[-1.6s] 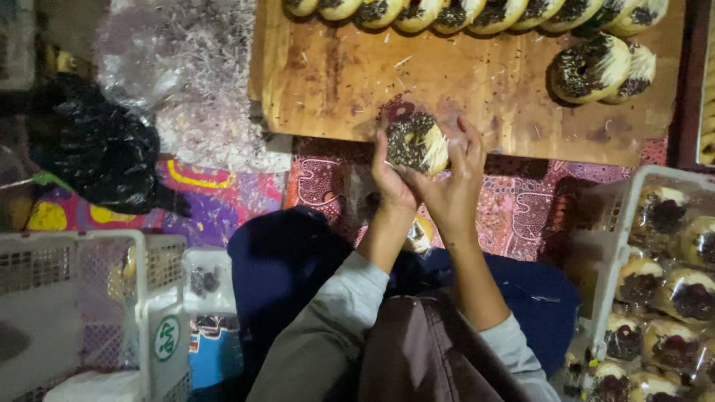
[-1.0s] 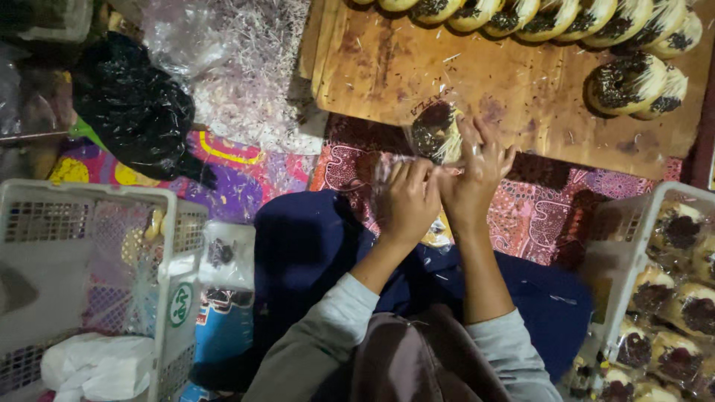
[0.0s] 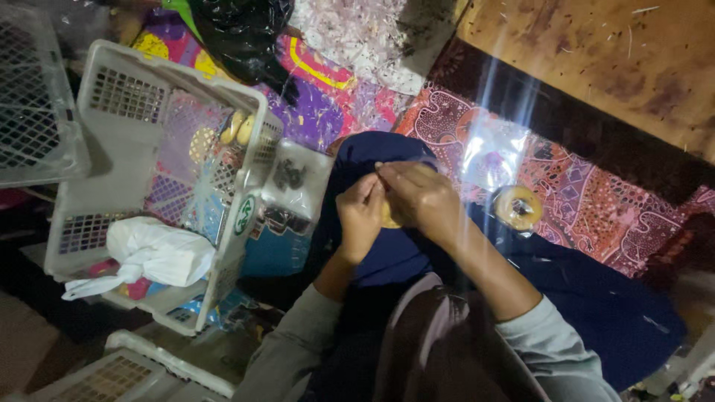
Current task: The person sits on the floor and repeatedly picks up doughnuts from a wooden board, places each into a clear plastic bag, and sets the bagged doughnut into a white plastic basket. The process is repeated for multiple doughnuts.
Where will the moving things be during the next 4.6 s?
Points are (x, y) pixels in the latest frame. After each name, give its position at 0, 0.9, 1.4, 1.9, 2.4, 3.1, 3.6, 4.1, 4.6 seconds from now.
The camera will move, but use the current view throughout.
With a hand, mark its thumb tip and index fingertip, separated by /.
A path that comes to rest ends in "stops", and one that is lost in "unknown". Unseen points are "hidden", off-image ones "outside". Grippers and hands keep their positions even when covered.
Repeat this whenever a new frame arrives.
chocolate sprinkle and cheese doughnut: (390, 212) (414, 190) (411, 187) (476, 200) (523, 205) stops
clear plastic bag with logo: (389, 203) (414, 183) (412, 185) (474, 200) (519, 208) stops
clear plastic bag with logo: hidden hidden hidden hidden (497, 160) (456, 157) (500, 157) (525, 148) (542, 171)
left hand: (378, 180)/(381, 174) (400, 190)/(404, 182) (371, 183)/(375, 187) (455, 191)/(452, 188) (474, 149)/(486, 140) (441, 123)/(441, 130) (477, 125)/(478, 123) (508, 128)/(510, 117) (528, 146)/(543, 144)
right hand: (396, 196)/(387, 171) (434, 219)/(436, 179) (445, 175)/(438, 180) (488, 187)/(494, 178) (524, 156)/(553, 144) (521, 137)/(514, 138) (507, 140)/(501, 137) (552, 146)/(544, 145) (588, 160)/(600, 139)

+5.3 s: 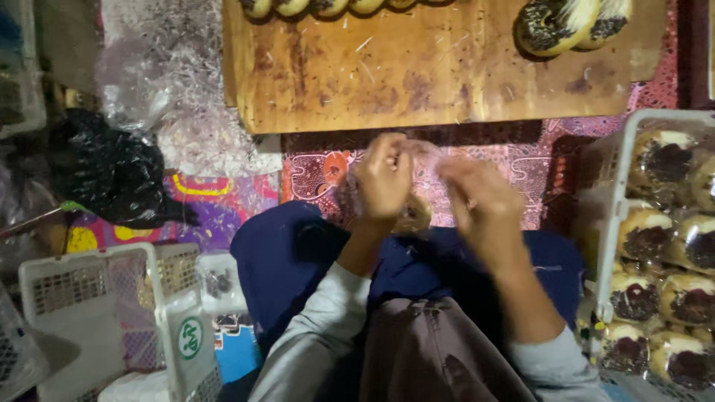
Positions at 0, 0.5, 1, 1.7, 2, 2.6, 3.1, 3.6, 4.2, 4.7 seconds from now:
chocolate sprinkle and cheese doughnut: (555, 22) (555, 22) (539, 75) (430, 112) (395, 133) (291, 280) (285, 267) (308, 266) (298, 252) (417, 204)
clear plastic bag with logo: (418, 168) (451, 112) (409, 105) (428, 104) (394, 137) (296, 266) (291, 255) (313, 258) (306, 249) (424, 202)
left hand: (409, 149)/(408, 140) (424, 97)/(421, 83) (382, 82)/(406, 84) (453, 170)/(397, 128) (423, 201)/(421, 184) (281, 249)/(287, 243) (271, 257)/(277, 250) (278, 249)/(291, 244) (292, 268)/(293, 271) (425, 191)/(395, 182)
right hand: (441, 173)/(441, 153) (504, 111)/(502, 106) (516, 117)/(575, 46) (419, 140)/(462, 91) (398, 152)/(420, 101) (288, 265)/(288, 257) (359, 207)/(353, 186) (324, 229)/(325, 235) (369, 210)/(382, 200) (445, 183)/(454, 183)

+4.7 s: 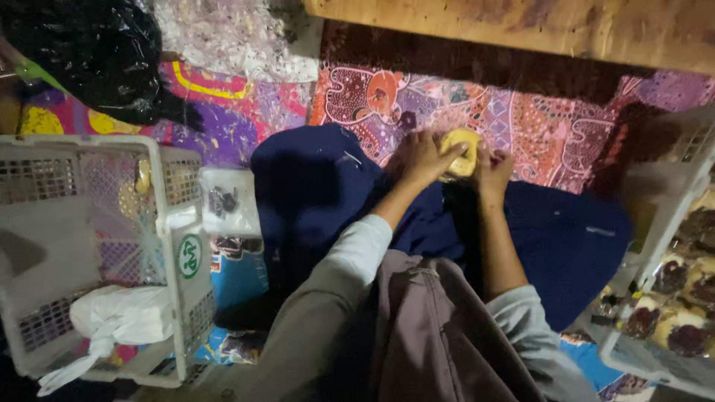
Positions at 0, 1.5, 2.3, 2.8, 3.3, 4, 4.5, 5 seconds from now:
chocolate sprinkle and cheese doughnut: hidden (147, 165) (113, 171) stops
chocolate sprinkle and cheese doughnut: (459, 152) (121, 166) (97, 169) stops
doughnut in clear bag: hidden (167, 167) (130, 173) stops
clear plastic bag with logo: (459, 152) (138, 163) hidden hidden hidden hidden hidden hidden
clear plastic bag with logo: hidden hidden (412, 119) (411, 121) (410, 138) (439, 107) (439, 120) (456, 117)
left hand: (467, 140)/(434, 124) (188, 223)/(170, 225) (385, 111)/(383, 99) (400, 113)/(397, 111) (400, 107)/(399, 104) (447, 137)/(436, 101) (421, 113)/(427, 105) (434, 97)/(437, 87)
right hand: (488, 135)/(491, 137) (208, 171)/(212, 167) (527, 142)/(526, 137) (425, 116)/(428, 92) (421, 114)/(417, 114) (460, 84)/(457, 77) (465, 111)/(463, 105) (497, 120)/(508, 96)

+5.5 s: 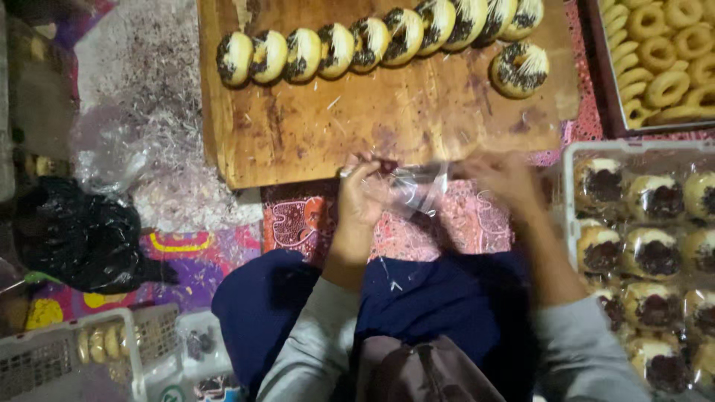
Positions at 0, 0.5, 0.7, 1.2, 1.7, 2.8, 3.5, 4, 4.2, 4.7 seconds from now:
chocolate sprinkle and cheese doughnut: (518, 69) (500, 96) (433, 185) (382, 164) (307, 231) (300, 255) (311, 262) (317, 262) (318, 261) (326, 258)
clear plastic bag with logo: (411, 184) (371, 154) (366, 161) (380, 168) (320, 229) (312, 250) (321, 260) (329, 263) (331, 262) (339, 263)
left hand: (373, 161)/(366, 153) (332, 141)/(361, 132) (329, 155)/(349, 136) (410, 221)/(360, 190) (283, 225)/(288, 199) (307, 251)/(293, 224) (301, 249)/(295, 222) (303, 247)/(306, 223) (305, 244)/(310, 223) (307, 247)/(314, 224)
right hand: (462, 163)/(457, 164) (498, 124)/(511, 72) (432, 213)/(448, 160) (374, 192)/(405, 149) (324, 261)/(330, 211) (324, 277)/(318, 247) (333, 277)/(326, 263) (346, 274)/(335, 260) (357, 273)/(333, 270) (367, 261)/(349, 254)

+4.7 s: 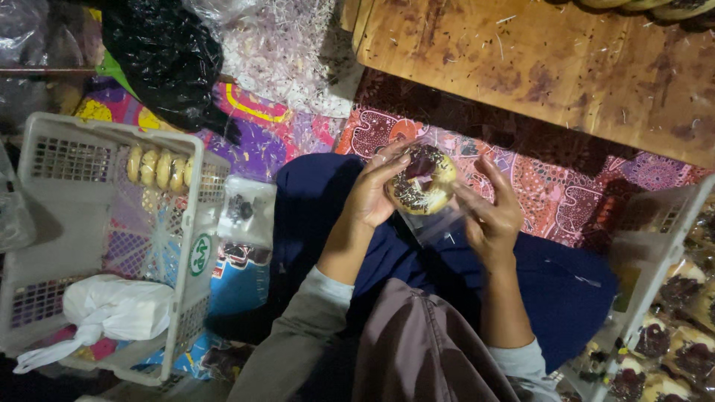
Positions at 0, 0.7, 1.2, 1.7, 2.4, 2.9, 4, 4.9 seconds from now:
chocolate sprinkle and cheese doughnut: (421, 179) (420, 179) (421, 181) (430, 182) (430, 187) (376, 209) (344, 226) (344, 224)
clear plastic bag with logo: (427, 190) (429, 191) (426, 190) (432, 191) (438, 198) (374, 207) (342, 216) (346, 214)
left hand: (405, 160)/(418, 141) (403, 161)/(414, 142) (394, 161)/(419, 157) (404, 170)/(430, 165) (409, 180)/(427, 163) (332, 193)/(342, 175) (336, 190)/(349, 192) (338, 189)/(353, 193)
right hand: (460, 198)/(455, 182) (463, 205)/(462, 190) (452, 216)/(454, 201) (452, 208)/(459, 201) (483, 218)/(475, 208) (390, 221)/(393, 198) (361, 220)/(341, 209) (368, 201)/(366, 192)

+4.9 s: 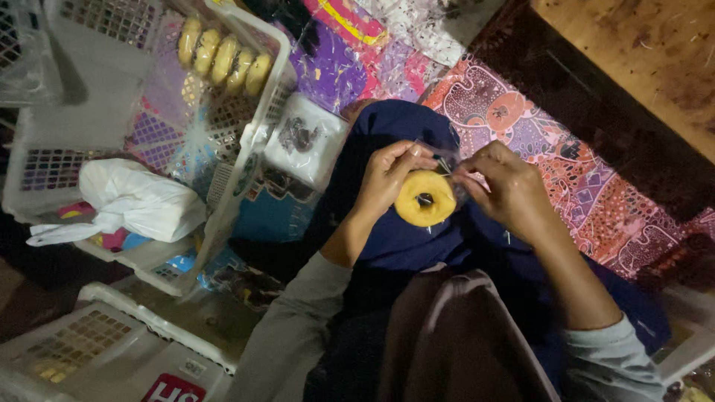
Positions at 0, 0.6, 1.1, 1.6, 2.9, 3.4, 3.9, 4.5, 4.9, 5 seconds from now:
chocolate sprinkle and cheese doughnut: (425, 198) (422, 210) (434, 199) (418, 197) (554, 190) (570, 202) (570, 202) (570, 202) (570, 202) hidden
clear plastic bag with logo: (428, 186) (426, 196) (438, 189) (420, 182) (539, 188) (545, 201) (545, 201) (545, 201) hidden hidden
clear plastic bag with logo: hidden hidden hidden hidden hidden hidden (525, 154) (519, 124) (567, 82) (529, 59)
left hand: (417, 149)/(429, 158) (424, 161)/(433, 155) (417, 171)/(430, 164) (376, 148)/(405, 149) (482, 119)/(482, 108) (545, 82)/(557, 58) (527, 131)/(536, 71) (502, 112)/(501, 106) (543, 105)/(531, 65) (526, 41)/(545, 24)
right hand: (457, 179)/(460, 168) (452, 192)/(441, 168) (541, 139)/(556, 115) (439, 196)/(433, 164) (578, 185)/(562, 188) (575, 122)/(584, 123) (524, 135)/(524, 135) (545, 132)/(543, 132) (557, 113)/(591, 72) (528, 106)/(546, 68)

